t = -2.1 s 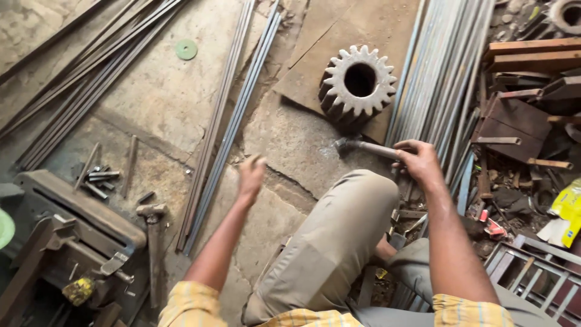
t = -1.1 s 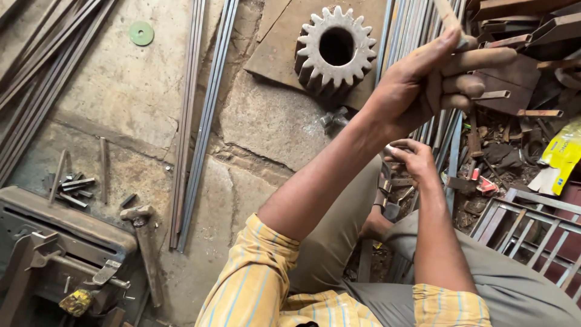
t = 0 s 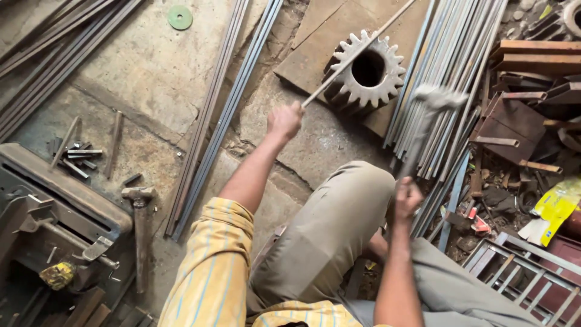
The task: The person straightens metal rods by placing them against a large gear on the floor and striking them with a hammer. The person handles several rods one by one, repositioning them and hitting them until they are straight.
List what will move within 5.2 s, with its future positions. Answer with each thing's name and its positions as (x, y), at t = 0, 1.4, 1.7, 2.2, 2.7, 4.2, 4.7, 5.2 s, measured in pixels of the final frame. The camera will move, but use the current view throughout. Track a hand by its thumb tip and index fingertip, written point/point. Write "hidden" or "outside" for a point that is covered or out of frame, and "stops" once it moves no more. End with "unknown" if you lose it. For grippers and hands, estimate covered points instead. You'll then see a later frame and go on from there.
metal-handled hammer: (421, 138) (380, 136) (380, 128) (405, 99) (380, 62) (386, 112) (389, 104) (388, 111)
thin square metal rod: (358, 52) (457, 35) (403, 58) (350, 59) (324, 89) (372, 67) (470, 83) (471, 80)
left hand: (304, 108)/(296, 110) (449, 34)/(479, 51) (405, 32)/(422, 48) (303, 132)/(298, 135) (269, 180)/(265, 179) (350, 135)/(356, 134) (464, 117)/(494, 126) (477, 101)/(494, 144)
right hand: (407, 176)/(393, 186) (377, 150)/(372, 157) (379, 160)/(369, 174) (404, 144)/(387, 160) (380, 112)/(374, 127) (377, 148)/(374, 165) (383, 159)/(390, 148) (393, 155)/(387, 158)

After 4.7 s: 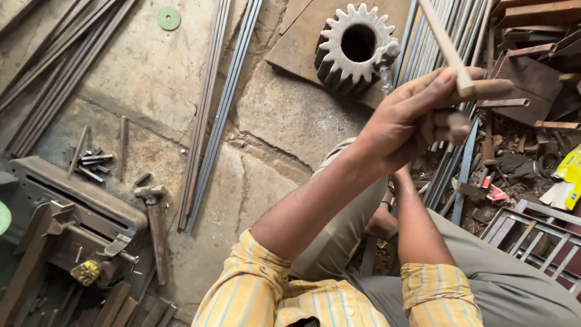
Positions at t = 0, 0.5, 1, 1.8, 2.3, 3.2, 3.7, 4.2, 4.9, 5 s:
metal-handled hammer: (387, 84) (387, 90) (390, 96) (369, 60) (379, 93) (381, 91) (392, 73) (407, 51) (378, 93) (385, 91)
thin square metal rod: (441, 38) (440, 35) (354, 64) (323, 71) (355, 61) (431, 52) (379, 49) (333, 61) (326, 49) (328, 47)
left hand: (439, 73)/(471, 79) (446, 53)/(473, 97) (350, 102)/(348, 119) (283, 166)/(276, 167) (341, 125)/(354, 119) (442, 83)/(465, 120) (368, 74)/(389, 88) (282, 147)/(285, 156) (284, 147)/(282, 140) (294, 137)/(296, 126)
right hand: (386, 138)/(393, 127) (396, 134)/(391, 138) (392, 131)/(389, 152) (379, 96)/(375, 117) (383, 134)/(377, 150) (416, 140)/(417, 128) (389, 126)/(384, 144) (404, 111)/(393, 125) (381, 129)/(376, 147) (385, 126)/(379, 146)

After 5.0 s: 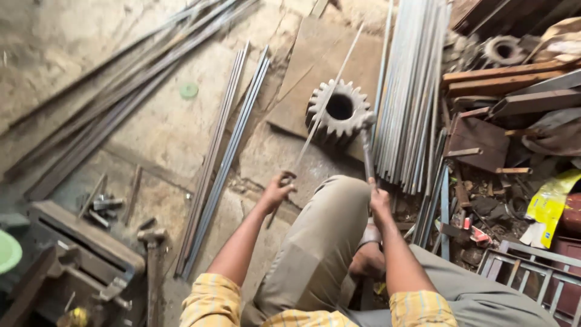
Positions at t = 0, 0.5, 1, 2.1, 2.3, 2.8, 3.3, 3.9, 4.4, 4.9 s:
metal-handled hammer: (368, 153) (355, 157) (374, 163) (419, 169) (436, 195) (431, 156) (520, 256) (395, 196) hidden hidden
thin square metal rod: (320, 118) (326, 96) (325, 103) (374, 67) (364, 69) (369, 69) (364, 61) (325, 87) (319, 93) (346, 72)
left hand: (291, 191)/(293, 181) (283, 196)/(293, 178) (295, 188)/(310, 163) (401, 98)/(431, 102) (395, 96)/(425, 100) (387, 95)/(410, 91) (380, 88)/(387, 100) (321, 155)/(322, 164) (264, 173)/(261, 172) (269, 125)/(269, 123)
right hand: (370, 182)/(367, 200) (354, 197)/(349, 208) (379, 189)/(369, 205) (395, 187)/(402, 204) (405, 198)/(407, 211) (408, 180)/(410, 192) (461, 208)/(468, 216) (378, 203)/(383, 210) (350, 224)/(346, 220) (352, 226)/(347, 223)

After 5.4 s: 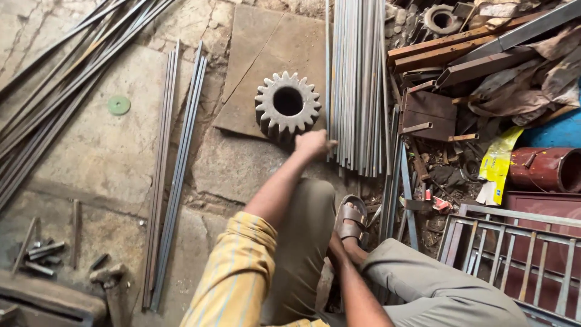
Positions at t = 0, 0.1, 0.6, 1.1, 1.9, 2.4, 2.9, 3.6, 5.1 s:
thin square metal rod: hidden hidden (150, 169) (156, 164) (219, 111) (276, 81) (284, 99) (324, 82) (278, 106)
left hand: (333, 143)/(321, 140) (307, 146)/(296, 142) (154, 221)/(135, 220) (150, 227)/(139, 227) (208, 191)/(207, 187) (249, 168)/(247, 164) (273, 167)/(276, 174) (330, 102)/(352, 109) (248, 177)/(245, 180)
right hand: (321, 229)/(316, 226) (320, 229)/(315, 226) (316, 232)/(313, 228) (315, 231)/(312, 227) (318, 227)/(313, 225) (322, 229)/(316, 229) (310, 232)/(305, 234) (314, 241)/(310, 246) (310, 142)/(311, 150)

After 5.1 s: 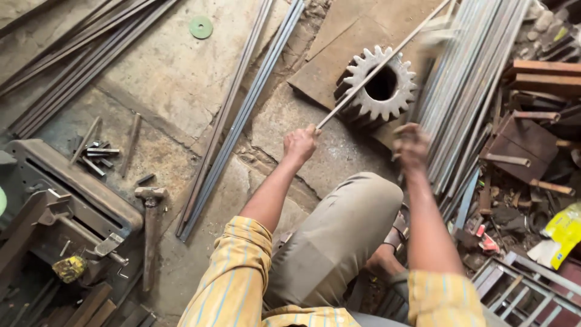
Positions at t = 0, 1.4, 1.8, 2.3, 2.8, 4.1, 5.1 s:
metal-handled hammer: (427, 82) (395, 102) (394, 104) (444, 102) (394, 101) (388, 114) (466, 79)
thin square metal rod: (381, 65) (469, 71) (478, 71) (364, 76) (361, 84) (486, 93) (355, 82)
left hand: (317, 131)/(311, 133) (464, 107)/(485, 125) (478, 100)/(497, 125) (318, 155)/(314, 163) (315, 164)/(310, 165) (486, 128)/(497, 158) (301, 160)/(296, 158)
right hand: (412, 122)/(403, 129) (387, 171)/(386, 171) (396, 171)/(386, 183) (434, 163)/(413, 173) (398, 135)/(392, 152) (392, 168)/(385, 181) (430, 131)/(417, 133)

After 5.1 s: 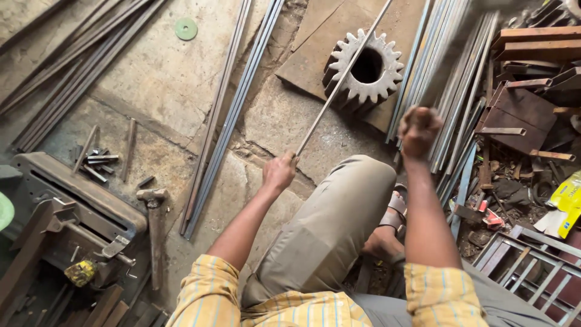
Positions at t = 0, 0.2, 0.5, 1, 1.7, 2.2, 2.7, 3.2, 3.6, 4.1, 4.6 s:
metal-handled hammer: (445, 64) (381, 92) (390, 120) (382, 93) (385, 91) (423, 86) (396, 88) (391, 103) (388, 103) (385, 107) (389, 142)
thin square metal rod: (342, 79) (344, 80) (348, 88) (421, 82) (425, 79) (347, 73) (344, 86) outside hidden (389, 43) (431, 57)
left hand: (298, 159)/(294, 158) (296, 163)/(293, 162) (319, 157)/(318, 162) (418, 101)/(446, 98) (414, 87)/(439, 107) (310, 133)/(307, 135) (285, 166)/(280, 165) (320, 77)/(318, 96) outside (386, 75)/(380, 69) (431, 105)/(452, 95)
right hand: (416, 117)/(405, 121) (384, 125)/(384, 140) (388, 152)/(385, 171) (384, 167)/(385, 175) (386, 163)/(386, 175) (423, 143)/(407, 159) (397, 126)/(391, 147) (394, 132)/(387, 154) (391, 128)/(384, 149) (386, 132)/(381, 152) (390, 146)/(384, 167)

